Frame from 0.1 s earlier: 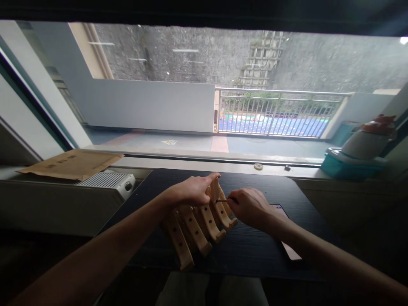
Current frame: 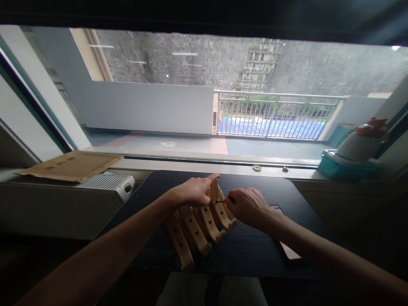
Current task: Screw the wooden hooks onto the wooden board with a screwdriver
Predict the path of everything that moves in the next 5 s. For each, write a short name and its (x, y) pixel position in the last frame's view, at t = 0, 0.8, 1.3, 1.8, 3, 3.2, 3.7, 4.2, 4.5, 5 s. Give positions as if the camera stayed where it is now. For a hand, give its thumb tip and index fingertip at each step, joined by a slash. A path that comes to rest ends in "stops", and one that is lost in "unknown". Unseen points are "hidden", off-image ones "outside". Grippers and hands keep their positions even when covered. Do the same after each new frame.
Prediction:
wooden board with hooks: (199, 223) (197, 220) (207, 207) (208, 208) (212, 216) (211, 216) (206, 214) (205, 211) (212, 209) (213, 214)
black-handled screwdriver: (226, 201) (222, 199) (252, 183) (232, 194) (247, 236) (248, 233) (231, 210) (232, 213) (242, 218) (253, 233)
small metal screw: hidden hidden hidden hidden hidden hidden (186, 229) (197, 218) (201, 220) (206, 224)
left hand: (207, 200)/(219, 175) (204, 199)/(212, 173) (206, 179)/(208, 168) (168, 201)/(172, 201) (202, 222)/(204, 227) (201, 223)/(204, 230) (179, 237)/(185, 229) (189, 220)/(194, 220) (204, 217)/(209, 224) (205, 220)/(207, 229)
right hand: (229, 199)/(234, 207) (223, 196)/(229, 204) (249, 185)/(251, 191) (228, 194)/(229, 189) (245, 237)/(240, 235) (244, 234)/(240, 230) (226, 209)/(225, 206) (227, 213)/(228, 206) (239, 220)/(240, 205) (254, 239)/(251, 230)

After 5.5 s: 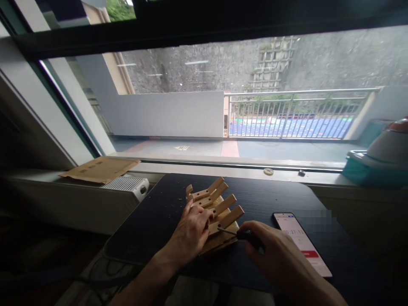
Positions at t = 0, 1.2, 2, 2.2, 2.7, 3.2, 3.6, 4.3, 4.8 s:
black-handled screwdriver: (241, 235) (214, 222) (202, 219) (200, 218) (202, 220) stops
left hand: (206, 226)/(215, 220) (205, 227)/(216, 218) (201, 243)/(193, 225) (204, 245)/(194, 227) (205, 238)/(201, 226) (205, 236)/(200, 224) (205, 235)/(202, 225) (205, 234)/(199, 220) (205, 236)/(199, 220)
right hand: (249, 242)/(239, 235) (223, 223)/(220, 233) (211, 215)/(209, 219) (210, 215)/(208, 220) (211, 214)/(210, 222) (213, 217)/(213, 222) (213, 217)/(213, 222) (211, 218)/(210, 224) (214, 218)/(216, 221)

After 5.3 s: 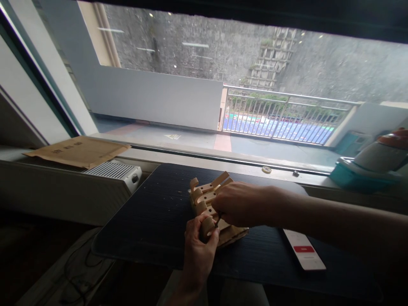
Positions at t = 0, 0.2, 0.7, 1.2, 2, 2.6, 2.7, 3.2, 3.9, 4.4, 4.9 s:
right hand: (230, 216)/(229, 220) (231, 213)/(233, 217) (223, 214)/(227, 212) (222, 211)/(226, 211) (227, 211)/(227, 216) (225, 216)/(223, 216) (223, 215)/(224, 214) (226, 212)/(223, 213) (222, 216)/(226, 213) (222, 216)/(221, 218) (229, 209)/(230, 219)

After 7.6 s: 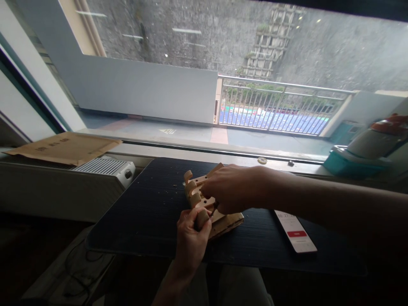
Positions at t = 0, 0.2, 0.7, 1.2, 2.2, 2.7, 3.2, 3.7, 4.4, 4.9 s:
right hand: (218, 211)/(217, 207) (223, 206)/(221, 209) (224, 200)/(223, 203) (225, 200)/(221, 205) (220, 205)/(219, 202) (220, 200)/(223, 203) (224, 203)/(224, 205) (226, 200)/(223, 204) stops

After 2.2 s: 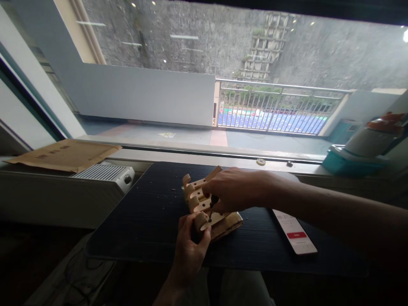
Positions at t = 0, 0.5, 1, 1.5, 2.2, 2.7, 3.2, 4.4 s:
right hand: (218, 208)/(216, 205) (217, 203)/(220, 205) (221, 205)/(222, 208) (223, 203)/(220, 207) (221, 201)/(220, 208) (224, 200)/(216, 203) (216, 206)/(213, 198) (218, 209)/(220, 212)

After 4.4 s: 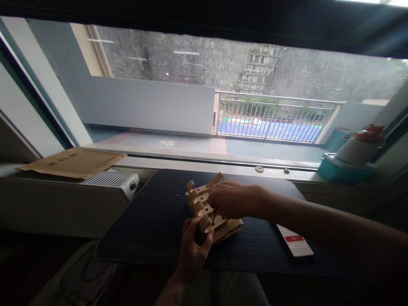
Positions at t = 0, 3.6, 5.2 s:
right hand: (221, 211)/(223, 213) (287, 197)/(279, 194) (289, 198)/(280, 197)

